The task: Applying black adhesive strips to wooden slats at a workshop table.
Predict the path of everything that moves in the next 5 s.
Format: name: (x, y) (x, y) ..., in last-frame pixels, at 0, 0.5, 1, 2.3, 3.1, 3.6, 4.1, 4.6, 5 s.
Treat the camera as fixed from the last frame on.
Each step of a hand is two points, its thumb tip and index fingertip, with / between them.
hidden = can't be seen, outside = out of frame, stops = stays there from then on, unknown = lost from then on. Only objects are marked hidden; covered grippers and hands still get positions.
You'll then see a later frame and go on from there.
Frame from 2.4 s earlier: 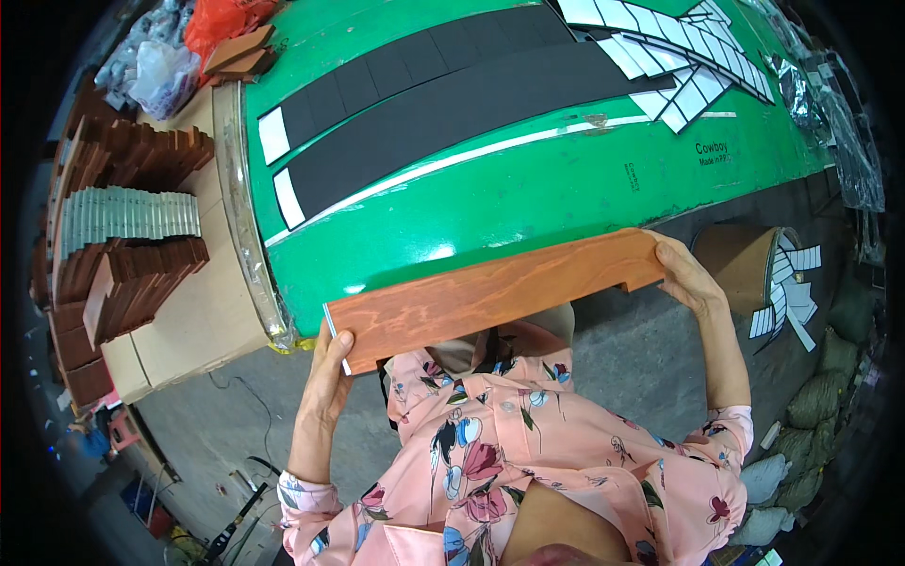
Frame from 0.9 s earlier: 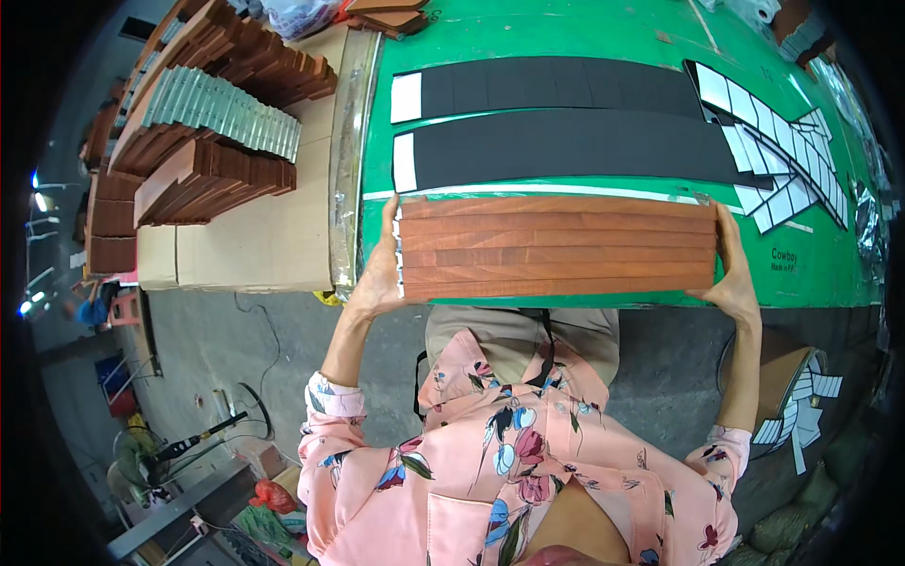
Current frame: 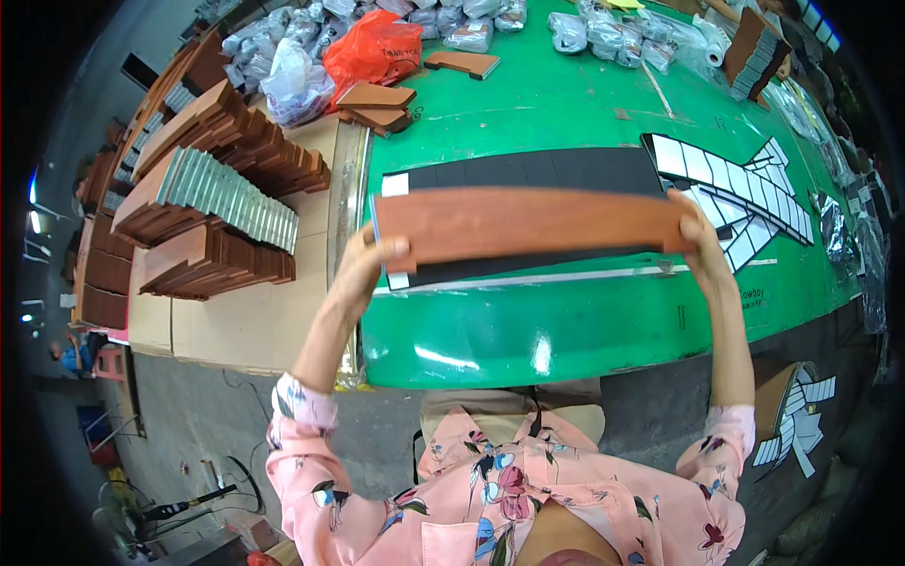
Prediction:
stack of brown wooden slats: (534, 222) (515, 103) (503, 105) (513, 113) stops
brown wooden slat: (172, 252) (172, 252) (172, 252) (240, 327) (570, 322) (565, 322) stops
left hand: (408, 248)/(407, 217) (425, 105)/(426, 123) (424, 117)/(415, 140) (300, 297)/(298, 266) (540, 342)/(543, 288) (480, 344)/(477, 319) (435, 306)/(421, 285) stops
right hand: (681, 224)/(666, 194) (615, 89)/(611, 102) (605, 92)/(612, 104) (484, 299)/(466, 278) (682, 312)/(671, 303) (598, 261)/(596, 251) (449, 269)/(417, 259) (454, 267)/(418, 255) (455, 264)/(423, 255)

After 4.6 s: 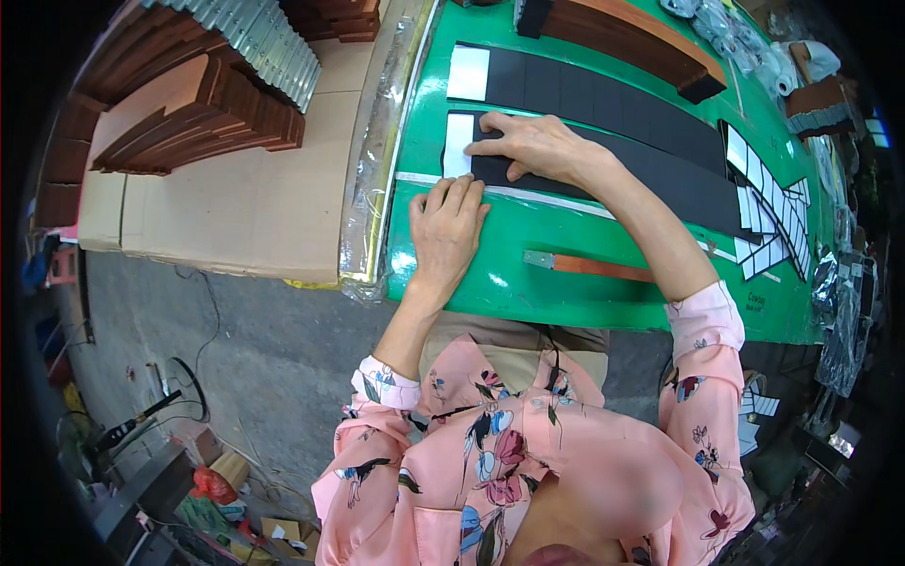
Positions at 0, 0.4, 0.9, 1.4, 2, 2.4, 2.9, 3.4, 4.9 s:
small black adhesive strip: hidden hidden (497, 144) (657, 211) (575, 267) (570, 264) stops
left hand: (483, 208)/(479, 183) (483, 207)/(480, 184) (480, 207)/(479, 184) (478, 215)/(482, 192) (542, 267)/(541, 244) (544, 267)/(541, 246) (542, 265)/(544, 247) (535, 272)/(555, 262) (454, 124)/(464, 104)
right hand: (516, 173)/(479, 147) (517, 170)/(484, 149) (485, 159)/(488, 131) (652, 213)/(643, 181) (567, 272)/(575, 228) (565, 270)/(572, 227) (577, 271)/(585, 237) (584, 279)/(579, 263) (510, 120)/(492, 98)

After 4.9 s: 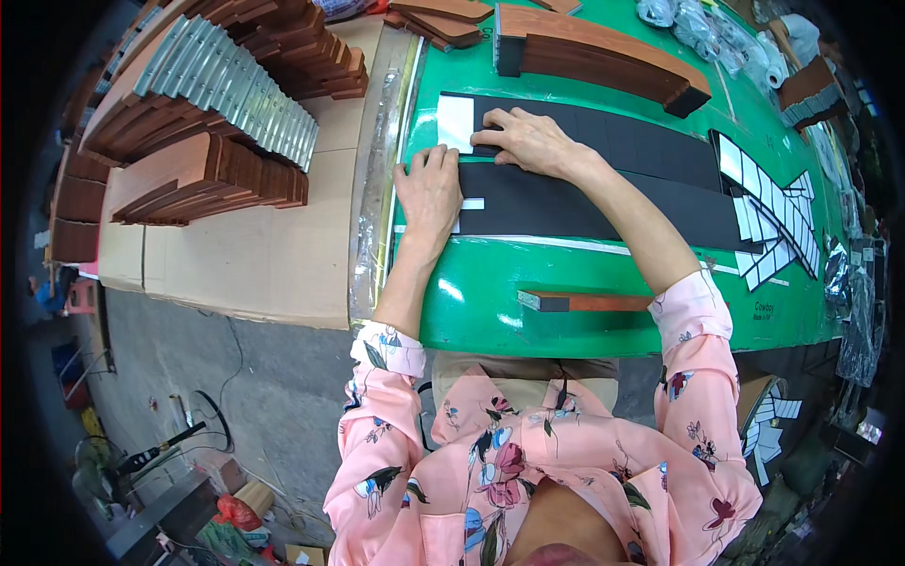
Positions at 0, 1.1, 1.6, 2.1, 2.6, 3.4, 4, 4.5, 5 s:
small black adhesive strip: (489, 150) (525, 111) (607, 275) (664, 370) (713, 346) (707, 304) (706, 304) (715, 304) (714, 304)
left hand: (446, 172)/(453, 151) (446, 169)/(454, 148) (589, 294)/(587, 266) (645, 370)/(669, 364) (682, 339)/(701, 317) (696, 311)/(698, 295) (696, 311)/(698, 295) (703, 311)/(710, 299) (701, 309)/(711, 304)
right hand: (499, 162)/(480, 142) (542, 105)/(536, 112) (641, 275)/(633, 264) (663, 380)/(668, 361) (711, 359)/(718, 346) (713, 313)/(718, 300) (713, 312)/(717, 300) (717, 312)/(723, 295) (712, 311)/(715, 295)

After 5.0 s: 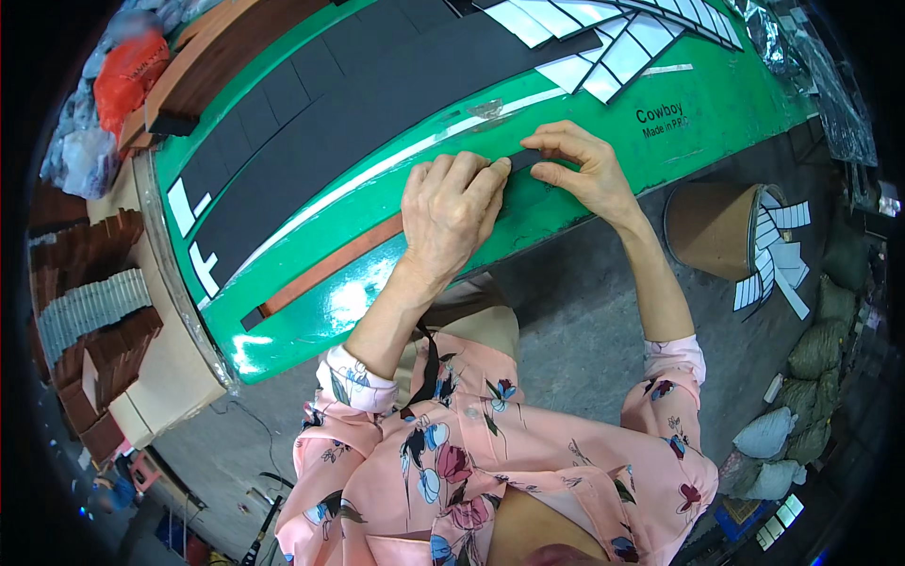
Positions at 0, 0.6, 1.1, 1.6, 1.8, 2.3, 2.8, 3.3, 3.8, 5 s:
brown wooden slat: (393, 226) (375, 219) (376, 220) (380, 235) (367, 239) (388, 250) (382, 224) (360, 196) (300, 231) (291, 220)
brown wooden slat: (89, 379) (89, 379) (89, 379) (89, 379) (89, 379) (89, 379) (89, 379) (89, 379) (89, 379) (238, 333)
small black adhesive strip: (523, 160) (499, 138) (499, 143) (498, 168) (505, 161) (521, 182) (503, 172) hidden hidden hidden
left hand: (499, 181)/(505, 166) (479, 162)/(473, 136) (480, 164)/(473, 143) (475, 192)/(481, 167) (471, 193)/(489, 167) (500, 210)/(513, 182) (417, 244)/(424, 216) (248, 272)/(220, 258) (288, 282)/(252, 265) (218, 398)/(186, 399)
right hand: (532, 170)/(526, 146) (522, 141)/(516, 122) (518, 145)/(514, 130) (526, 167)/(514, 149) (517, 167)/(506, 149) (534, 161)/(532, 133) (542, 131)/(532, 125) (521, 77)/(514, 72) (148, 277)/(128, 275) (309, 276)/(316, 270)

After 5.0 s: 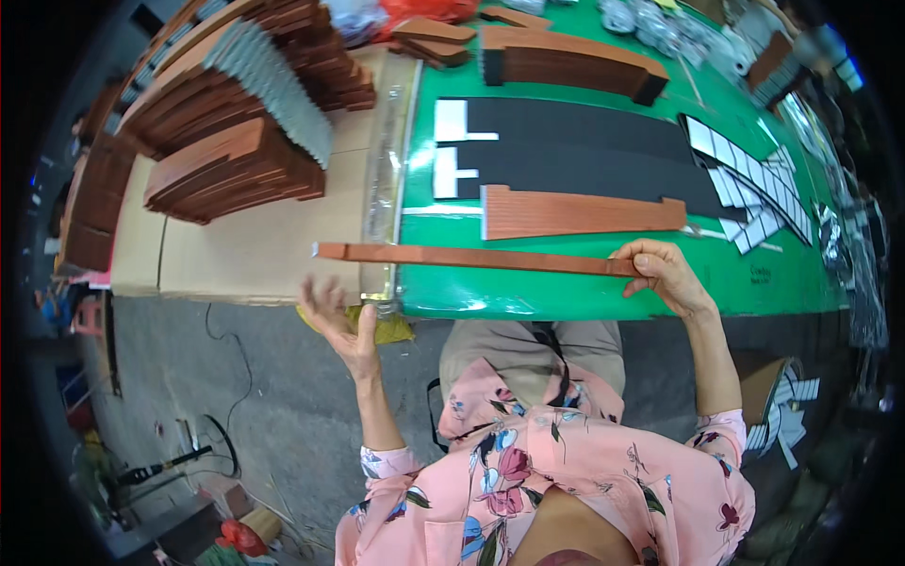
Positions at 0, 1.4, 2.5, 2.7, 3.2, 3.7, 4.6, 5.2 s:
brown wooden slat: (484, 259) (592, 262) (604, 260) (603, 260) (601, 258) (600, 258) (601, 256) (589, 252)
small black adhesive strip: hidden (469, 171) (532, 250) (520, 249) (515, 250) stops
left hand: (366, 303)/(313, 277) (465, 225)/(471, 200) (503, 264)/(497, 241) (505, 265)/(499, 243) (504, 264)/(499, 244) (506, 266)/(498, 246) (504, 267)/(513, 251) (473, 169)/(472, 148)
right hand: (632, 256)/(616, 258) (479, 174)/(479, 169) (539, 260)/(536, 242) (529, 262)/(530, 245) (529, 262)/(528, 245) (527, 262)/(525, 245) (536, 267)/(530, 254) (494, 140)/(496, 131)

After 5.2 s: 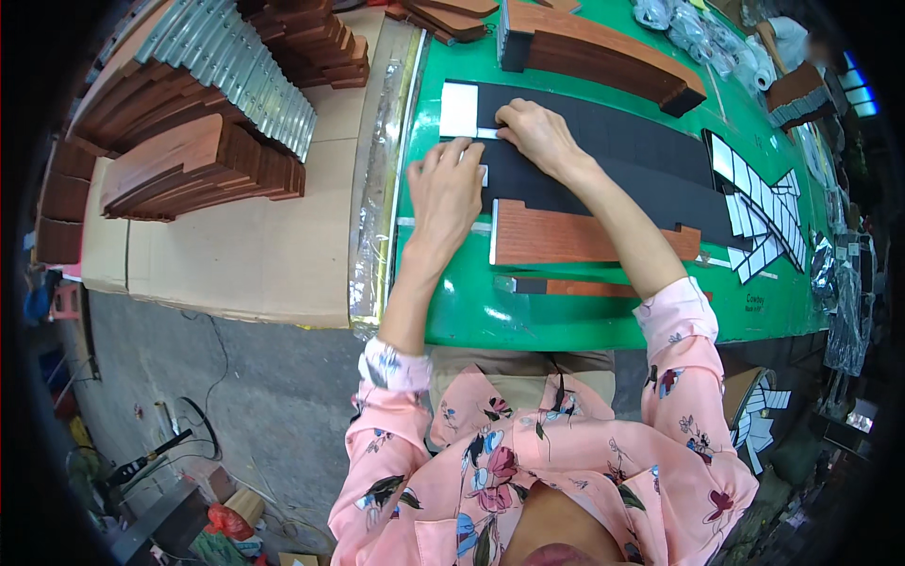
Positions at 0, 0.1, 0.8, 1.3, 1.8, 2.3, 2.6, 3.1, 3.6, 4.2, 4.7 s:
brown wooden slat: (608, 290) (608, 290) (608, 290) (618, 290) (613, 287) (614, 287) (614, 288) (617, 287) (596, 280) (605, 238) (593, 228)
small black adhesive strip: (495, 123) (503, 126) (617, 166) (722, 291) (687, 295) (683, 295) (681, 294) (688, 293) (688, 290) hidden hidden
left hand: (486, 173)/(487, 148) (491, 162)/(491, 141) (462, 150)/(458, 130) (682, 304)/(691, 282) (680, 303)/(683, 291) (681, 304)/(684, 290) (682, 303)/(686, 289) (681, 304)/(695, 297) (620, 301)/(641, 288) (509, 237)/(487, 221) (220, 172)/(210, 122)
right hand: (508, 135)/(511, 124) (504, 133)/(509, 124) (628, 160)/(612, 166) (724, 297)/(722, 285) (694, 304)/(701, 292) (692, 303)/(700, 290) (690, 304)/(698, 290) (695, 307)/(702, 295) (696, 304)/(705, 282) (705, 245)/(705, 235) (718, 233)/(720, 221)

